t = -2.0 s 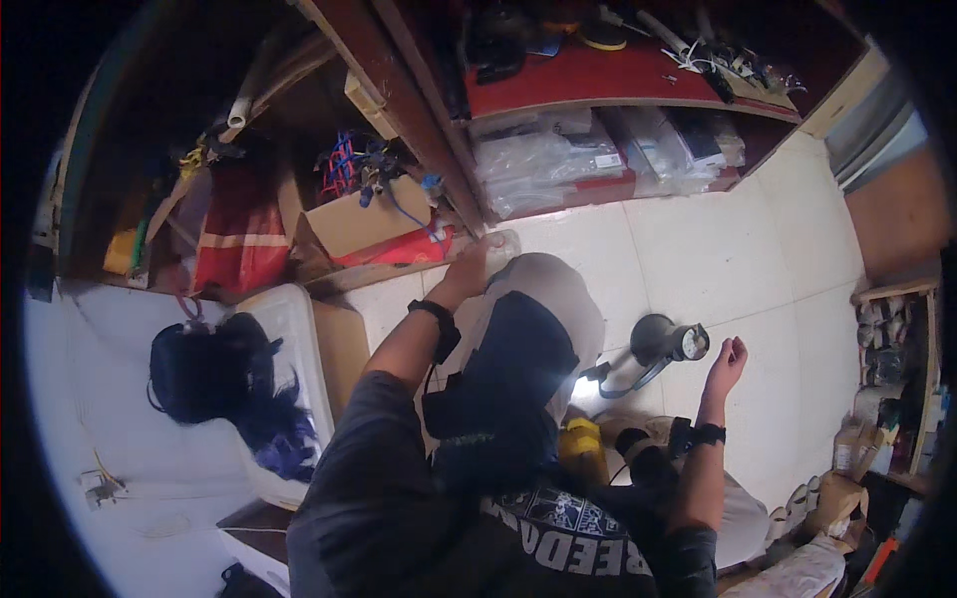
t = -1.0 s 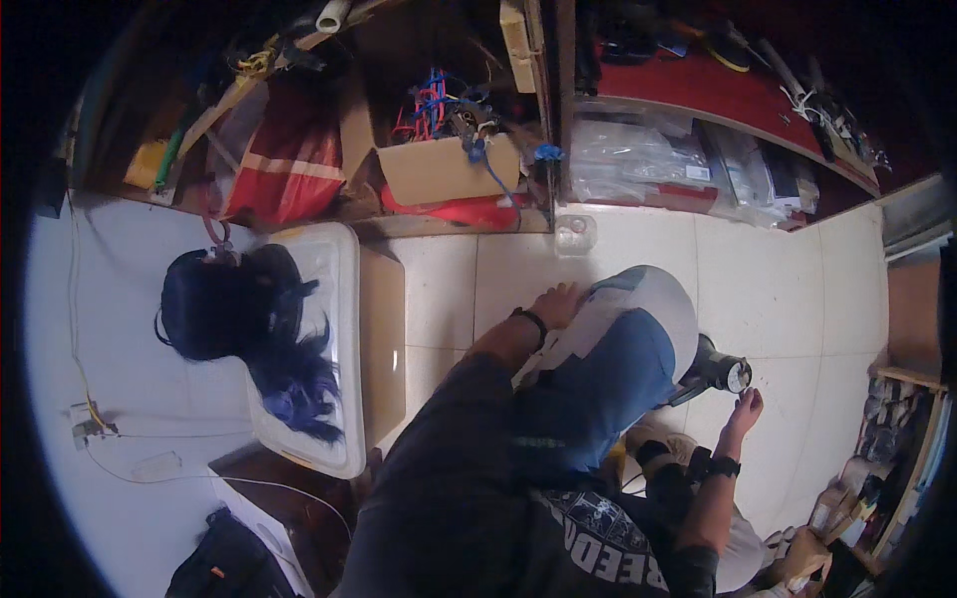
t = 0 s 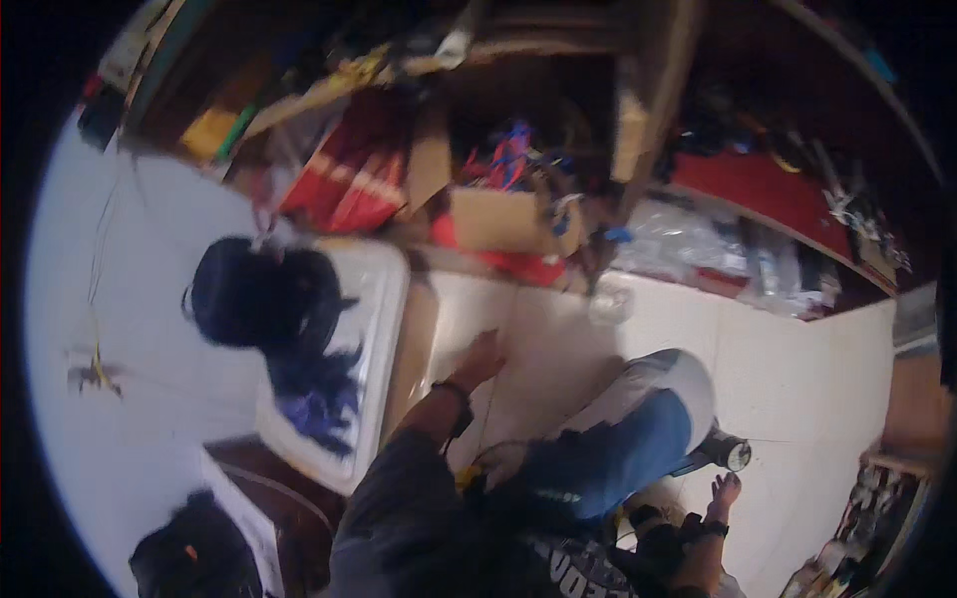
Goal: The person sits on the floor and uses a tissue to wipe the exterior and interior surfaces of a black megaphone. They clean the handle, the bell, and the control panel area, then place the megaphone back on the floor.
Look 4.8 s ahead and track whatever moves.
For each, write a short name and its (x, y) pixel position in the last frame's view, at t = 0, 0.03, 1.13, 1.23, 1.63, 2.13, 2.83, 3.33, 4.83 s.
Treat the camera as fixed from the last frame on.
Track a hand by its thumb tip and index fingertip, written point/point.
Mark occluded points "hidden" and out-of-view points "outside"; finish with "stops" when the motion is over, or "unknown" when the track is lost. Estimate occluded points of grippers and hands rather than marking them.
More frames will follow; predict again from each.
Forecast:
left hand: (506, 358)/(497, 328) (505, 357)/(497, 327) (754, 354)/(766, 352) (782, 400)/(793, 402) (763, 500)/(766, 501) (787, 477)/(785, 477) (707, 576)/(708, 577) (741, 527)/(742, 526) (411, 469)/(389, 469)
right hand: (732, 471)/(732, 470) (731, 471)/(731, 470) (770, 454)/(769, 458) (778, 484)/(777, 489) unknown

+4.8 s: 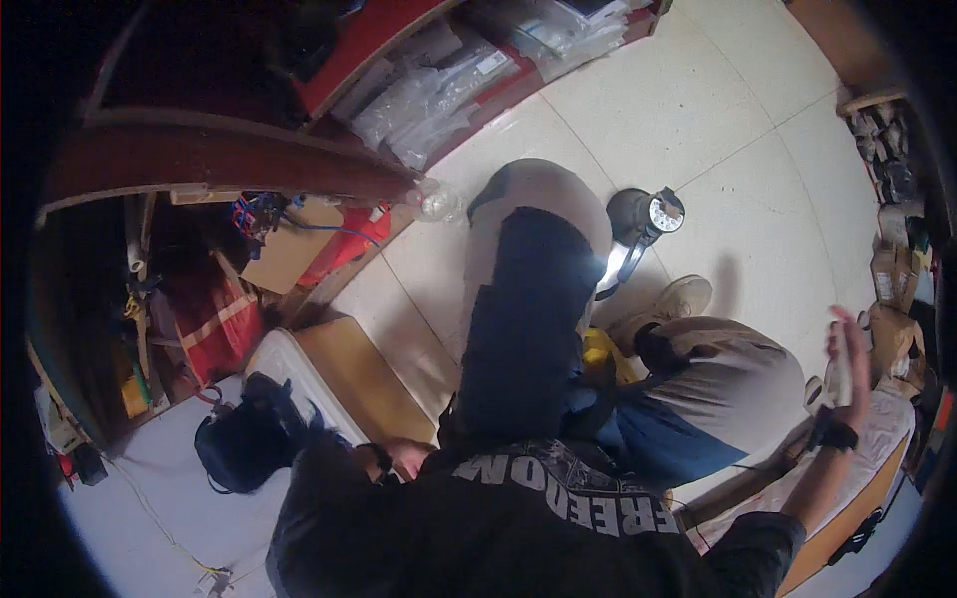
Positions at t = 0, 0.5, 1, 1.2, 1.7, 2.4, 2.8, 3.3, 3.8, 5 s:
thin flattened tissue roll: (839, 365) hidden hidden hidden hidden hidden hidden hidden hidden (835, 142)
left hand: (441, 444)/(436, 457) (460, 462)/(457, 472) (454, 481)/(455, 492) (458, 495)/(461, 506) (449, 451)/(453, 459) (391, 537)/(398, 542) (396, 539)/(401, 545) (380, 536)/(384, 542) (321, 443)/(320, 448) (743, 45)/(733, 33)
right hand: (849, 327)/(838, 315) (702, 399)/(700, 397) (706, 413)/(704, 412) (705, 410)/(704, 410) (719, 409)/(718, 408) (720, 408)/(717, 407) (715, 458)/(709, 456) (719, 501)/(709, 499) (735, 460)/(724, 459) (838, 112)/(825, 68)

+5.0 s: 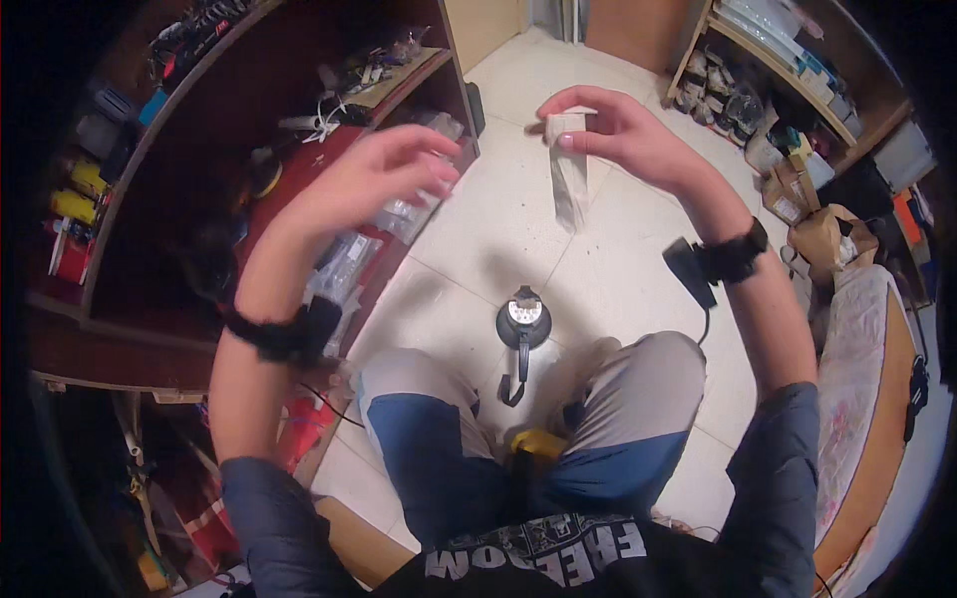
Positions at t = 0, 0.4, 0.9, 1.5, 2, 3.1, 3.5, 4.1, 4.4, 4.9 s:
thin flattened tissue roll: (568, 167) (520, 214) (517, 259) (516, 238) (522, 227) (459, 218) (423, 209) (263, 216) stops
cream tissue sheet: hidden hidden hidden (487, 250) (487, 238) (451, 271) (446, 268) (477, 275) (490, 280) (500, 279)
left hand: (444, 170)/(456, 155) (516, 188)/(506, 169) (515, 242)/(505, 233) (464, 230)/(470, 223) (458, 219)/(461, 211) (451, 230)/(461, 222) (424, 209)/(437, 208) (274, 216)/(263, 224) (280, 221)/(265, 227) (304, 198)/(317, 191)
right hand: (561, 141)/(540, 113) (496, 162)/(501, 157) (519, 229)/(496, 245) (512, 213)/(503, 224) (532, 186)/(500, 209) (459, 207)/(451, 216) (449, 233)/(441, 247) (476, 251)/(481, 258) (490, 265)/(491, 259) (501, 260)/(507, 239)

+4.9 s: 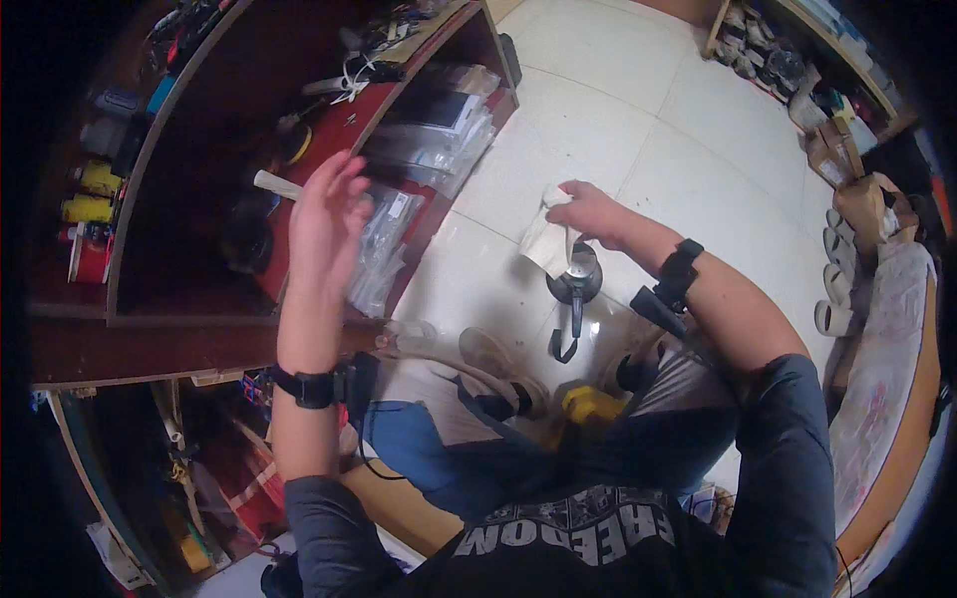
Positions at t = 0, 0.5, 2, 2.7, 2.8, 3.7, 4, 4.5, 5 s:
black megaphone: (576, 274) (576, 274) (576, 274) (576, 274) (570, 277) (582, 286) (587, 280) (584, 283) (594, 281)
cream tissue sheet: (547, 236) (560, 242) (581, 266) (551, 237) (544, 236) (579, 274) (591, 274) (593, 278) (605, 274)
left hand: (330, 165)/(345, 156) (552, 230)/(551, 209) (573, 267)/(575, 251) (531, 217)/(525, 199) (527, 212)/(531, 193) (567, 261)/(556, 242) (572, 265)/(570, 254) (578, 261)/(582, 256) (584, 259)/(586, 257)
right hand: (548, 217)/(552, 194) (563, 231)/(564, 216) (596, 271)/(592, 281) (594, 291)/(603, 292) (583, 302)/(592, 299) (556, 281)/(577, 252) (561, 276)/(565, 252) (568, 272)/(576, 248) (568, 277)/(578, 255)

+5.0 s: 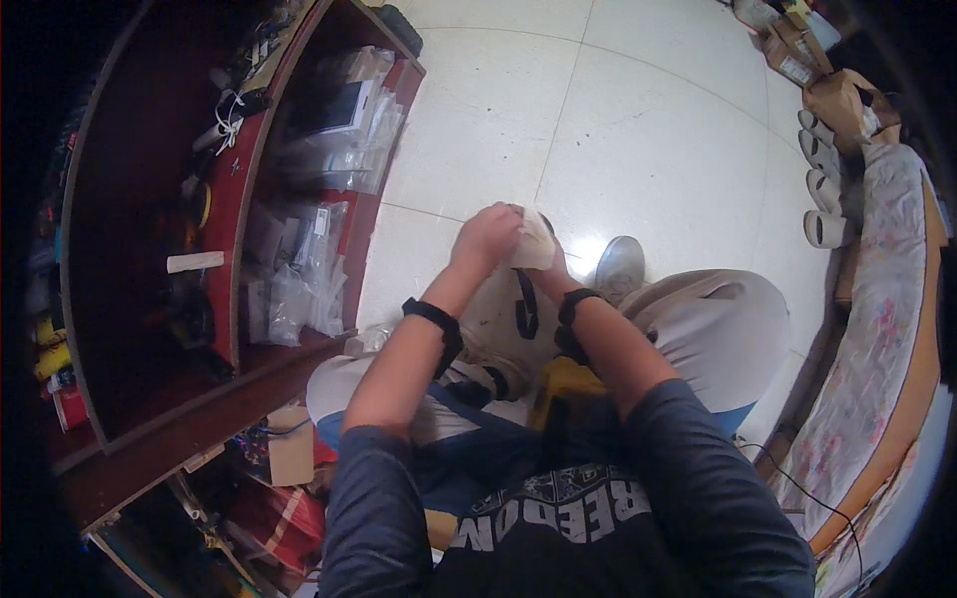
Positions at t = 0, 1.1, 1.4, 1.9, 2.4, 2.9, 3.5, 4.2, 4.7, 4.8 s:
black megaphone: (532, 245) (509, 275) (497, 255) (492, 281) (487, 259) (497, 275) (483, 251) (473, 262) stops
cream tissue sheet: (534, 242) (531, 250) (510, 248) (522, 251) (509, 247) (532, 244) (477, 255) (450, 223) (506, 234) (497, 237)
left hand: (505, 233)/(507, 229) (512, 235)/(520, 222) (488, 242)/(489, 238) (504, 238)/(509, 230) (490, 239)/(488, 238) (513, 229)/(515, 224) (454, 249)/(454, 241) (451, 230)/(453, 209) (496, 233)/(496, 222) (488, 234)/(487, 227)
right hand: (502, 250)/(507, 223) (496, 261)/(500, 226) (493, 250)/(502, 216) (491, 246)/(493, 221) (493, 246)/(497, 222) (498, 245)/(498, 226) (491, 258)/(502, 212) (490, 264)/(513, 200) (488, 262)/(496, 219) (489, 262)/(496, 219)

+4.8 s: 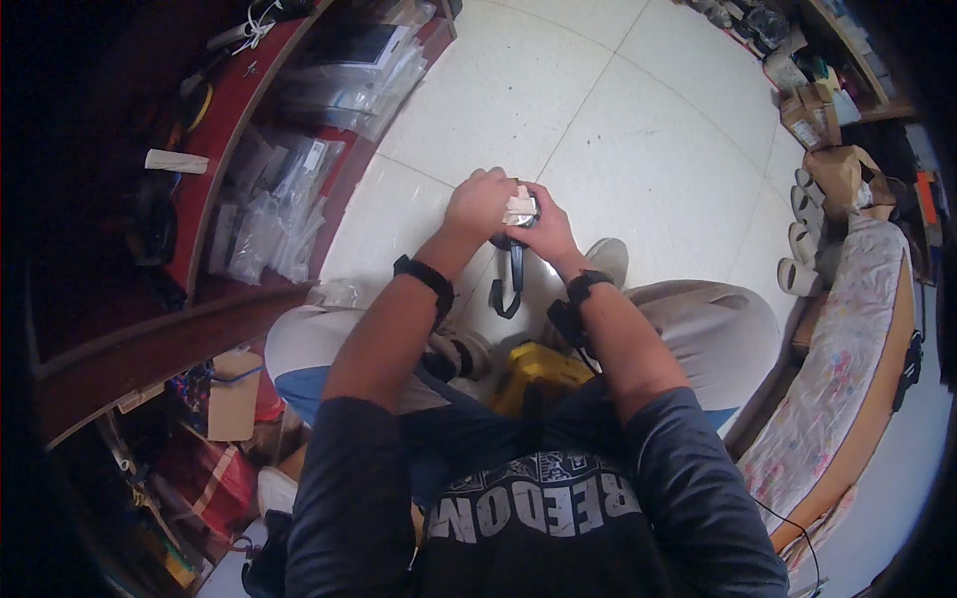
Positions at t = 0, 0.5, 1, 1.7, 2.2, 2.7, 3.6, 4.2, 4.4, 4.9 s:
cream tissue sheet: (517, 205) (536, 208) (476, 199) (548, 237) (508, 223) (517, 213) (542, 210) (510, 222) (518, 220) (505, 222)
left hand: (510, 200)/(510, 193) (528, 200)/(534, 188) (471, 201)/(468, 193) (533, 229)/(533, 225) (497, 211)/(497, 209) (513, 204)/(513, 200) (531, 206)/(529, 202) (508, 205)/(509, 203) (515, 206)/(518, 204) (499, 208)/(503, 205)
right hand: (504, 227)/(521, 187) (504, 231)/(522, 189) (503, 234)/(534, 188) (503, 242)/(501, 230) (498, 236)/(526, 220) (493, 233)/(507, 216) (493, 232)/(491, 220) (490, 237)/(488, 223) (491, 236)/(490, 220) (483, 238)/(482, 223)

